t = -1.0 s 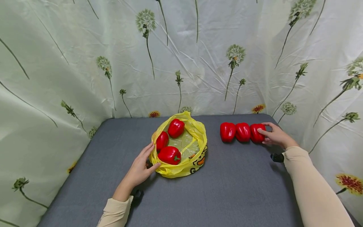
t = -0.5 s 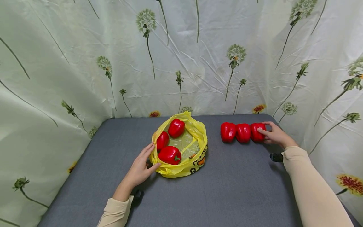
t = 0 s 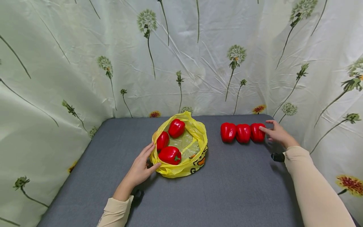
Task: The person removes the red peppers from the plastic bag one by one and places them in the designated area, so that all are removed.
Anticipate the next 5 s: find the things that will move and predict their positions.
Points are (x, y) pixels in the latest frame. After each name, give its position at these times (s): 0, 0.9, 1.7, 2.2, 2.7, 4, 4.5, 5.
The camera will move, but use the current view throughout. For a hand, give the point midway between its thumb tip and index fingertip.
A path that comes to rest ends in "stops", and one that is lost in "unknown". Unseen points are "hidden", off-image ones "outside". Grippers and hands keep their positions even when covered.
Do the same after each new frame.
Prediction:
right hand: (264, 124) (236, 110) (193, 126) (177, 142) (169, 149) (170, 150) (170, 149) (166, 150)

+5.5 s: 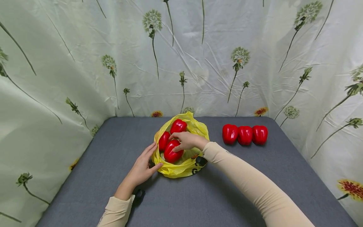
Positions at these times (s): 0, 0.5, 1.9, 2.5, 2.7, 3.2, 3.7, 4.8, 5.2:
red bell pepper: (174, 151) (174, 150) (178, 149) (187, 145) (191, 143) (202, 140) (214, 143) (232, 151) (232, 153)
right hand: (170, 146) (174, 145) (174, 144) (183, 140) (187, 138) (199, 134) (211, 137) (229, 146) (229, 147)

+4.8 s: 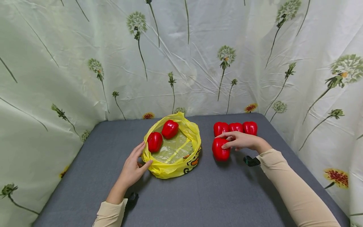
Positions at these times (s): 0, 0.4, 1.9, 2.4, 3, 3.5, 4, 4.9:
right hand: (218, 143) (219, 145) (219, 143) (221, 140) (215, 128) (201, 123) (186, 123) (164, 130)

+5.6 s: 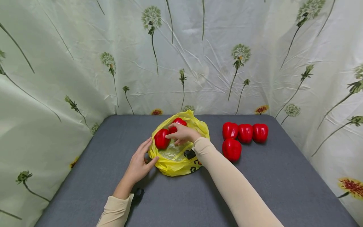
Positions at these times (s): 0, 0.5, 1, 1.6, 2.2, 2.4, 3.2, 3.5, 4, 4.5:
red bell pepper: (162, 139) (162, 139) (162, 139) (162, 140) (166, 140) (167, 140) (177, 138) (182, 136) (194, 135) (206, 137)
right hand: (165, 133) (162, 133) (161, 134) (161, 136) (165, 137) (166, 137) (176, 134) (182, 133) (196, 132) (209, 134)

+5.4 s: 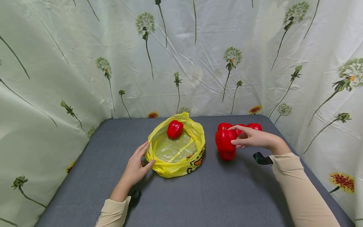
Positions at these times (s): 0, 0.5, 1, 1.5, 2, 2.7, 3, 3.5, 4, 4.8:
red bell pepper: (226, 141) (239, 143) (243, 145) (245, 145) (247, 147) (245, 150) stops
right hand: (230, 138) (243, 140) (249, 141) (251, 141) (251, 144) (249, 147) (248, 147) (247, 145) (249, 133) (217, 117)

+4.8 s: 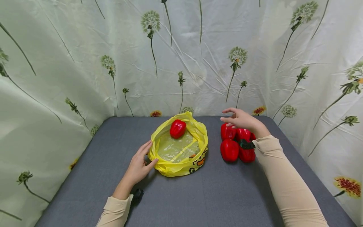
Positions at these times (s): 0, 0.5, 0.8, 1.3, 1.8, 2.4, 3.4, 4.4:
red bell pepper: (178, 129) (178, 129) (178, 129) (178, 129) (178, 129) (177, 129) (171, 136) (169, 141)
right hand: (220, 117) (203, 117) (193, 119) (183, 122) (179, 122) (176, 124) (170, 132) (168, 136)

